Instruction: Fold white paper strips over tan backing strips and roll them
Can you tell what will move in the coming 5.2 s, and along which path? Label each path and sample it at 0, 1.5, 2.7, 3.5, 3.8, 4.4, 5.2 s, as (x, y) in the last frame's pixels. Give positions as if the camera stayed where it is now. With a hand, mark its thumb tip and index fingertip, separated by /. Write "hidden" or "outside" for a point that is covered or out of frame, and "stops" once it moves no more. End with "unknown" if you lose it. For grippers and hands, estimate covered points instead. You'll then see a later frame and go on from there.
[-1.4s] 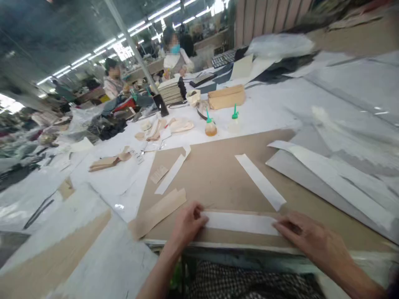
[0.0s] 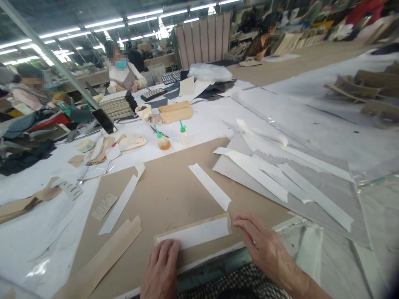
left hand: (167, 259)/(179, 242) (217, 242)/(223, 232) (219, 242)/(224, 229) (222, 249)/(226, 235) (222, 249)/(226, 236) (218, 233)/(223, 224) (216, 232)/(223, 221)
right hand: (246, 226)/(236, 223) (239, 228)/(231, 229) (242, 232)/(224, 225) (238, 230)/(226, 230) (239, 232)/(225, 234) (242, 228)/(227, 225) (239, 230)/(225, 223)

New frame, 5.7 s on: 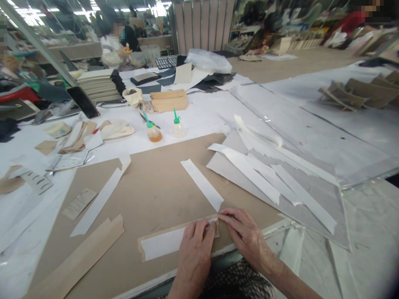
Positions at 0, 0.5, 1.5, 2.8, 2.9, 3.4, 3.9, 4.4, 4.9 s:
left hand: (208, 235)/(214, 222) (207, 235)/(214, 222) (207, 236)/(214, 222) (207, 236)/(214, 228) (207, 237)/(214, 228) (207, 235)/(212, 227) (153, 235)/(156, 230) (152, 248)/(147, 242) (133, 256)/(139, 232)
right hand: (231, 224)/(216, 217) (230, 221)/(215, 217) (225, 224)/(214, 218) (229, 227)/(216, 222) (231, 224)/(217, 218) (234, 223)/(219, 219) (188, 263)/(171, 259) (172, 261)/(158, 261) (166, 260)/(150, 260)

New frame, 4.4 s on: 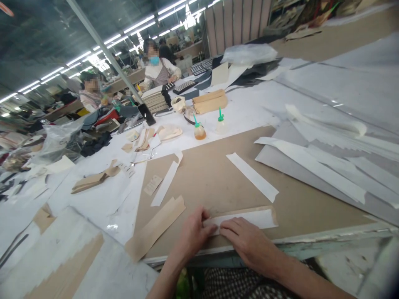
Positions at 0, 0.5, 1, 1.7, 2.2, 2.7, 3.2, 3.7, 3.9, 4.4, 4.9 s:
left hand: (213, 225)/(209, 220) (197, 229)/(200, 211) (202, 231)/(204, 232) (201, 238)/(206, 231) (201, 238)/(208, 228) (202, 239)/(209, 232) (198, 237)/(207, 231) (198, 236)/(208, 226) (199, 235)/(208, 226) (200, 222)/(203, 221) (199, 223)/(203, 220)
right hand: (232, 239)/(220, 236) (227, 237)/(213, 234) (224, 237)/(207, 230) (225, 237)/(208, 235) (226, 237)/(206, 232) (227, 240)/(209, 233) (225, 239)/(208, 232) (225, 239)/(208, 232) (220, 238)/(206, 227) (218, 240)/(206, 227) (216, 239)/(205, 227)

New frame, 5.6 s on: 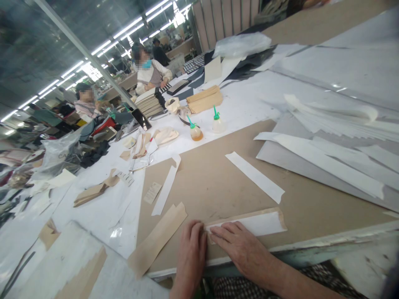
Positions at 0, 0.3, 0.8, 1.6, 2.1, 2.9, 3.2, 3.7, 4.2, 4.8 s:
tan strip with white paper lining: (246, 224) (246, 225) (246, 225) (247, 225) (243, 233) (240, 237) (240, 238) (242, 237) (241, 234) (239, 233)
left hand: (202, 235)/(204, 228) (201, 238)/(206, 233) (203, 239)/(210, 232) (201, 236)/(201, 227) (211, 244)/(207, 224) (205, 238)/(203, 231) (204, 239)/(203, 231) (200, 232)/(202, 231) (200, 235)/(204, 235) (208, 234)/(209, 229)
right hand: (222, 248)/(209, 237) (223, 248)/(207, 234) (223, 248)/(209, 236) (222, 234)/(215, 223) (221, 240)/(219, 234) (221, 236)/(211, 231) (221, 236)/(211, 231) (214, 229)/(213, 231) (218, 231)/(210, 231) (217, 235)/(209, 232)

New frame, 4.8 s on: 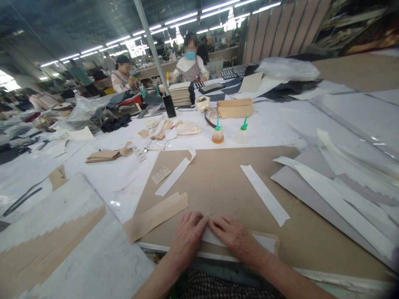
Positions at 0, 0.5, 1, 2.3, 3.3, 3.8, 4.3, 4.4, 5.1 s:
tan strip with white paper lining: (237, 238) (235, 243) (236, 243) (254, 250) (251, 249) (248, 248) (248, 249) (246, 248) (243, 245)
left hand: (206, 229)/(207, 225) (213, 237)/(218, 228) (219, 241)/(224, 230) (258, 247)/(261, 250) (278, 250)/(283, 247) (278, 256)/(287, 249) (277, 262)/(284, 248) (280, 263)/(284, 247) (210, 240)/(215, 233)
right hand: (215, 232)/(208, 227) (241, 235)/(230, 231) (239, 240)/(232, 235) (282, 251)/(273, 246) (300, 271)/(288, 258) (303, 273)/(290, 257) (310, 284)/(291, 250) (306, 284)/(295, 254) (308, 285)/(285, 248)

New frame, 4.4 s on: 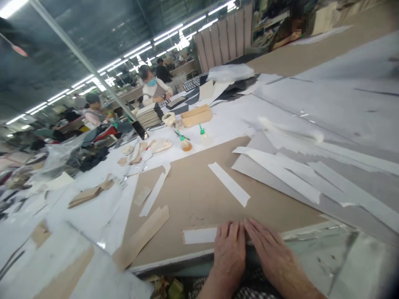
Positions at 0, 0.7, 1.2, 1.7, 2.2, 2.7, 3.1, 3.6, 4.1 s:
left hand: (242, 237)/(244, 223) (187, 240)/(191, 232) (211, 235)/(214, 227) (215, 232)/(218, 236) (235, 230)/(241, 223) (240, 227)/(245, 223) (214, 241)/(218, 238) (182, 239)/(184, 232) (190, 246)/(185, 236)
right hand: (262, 246)/(245, 224) (262, 246)/(239, 223) (251, 232)/(241, 217) (251, 234)/(243, 217) (253, 233)/(244, 217) (254, 234)/(245, 217) (252, 235)/(242, 216) (250, 237)/(236, 218) (250, 234)/(239, 218)

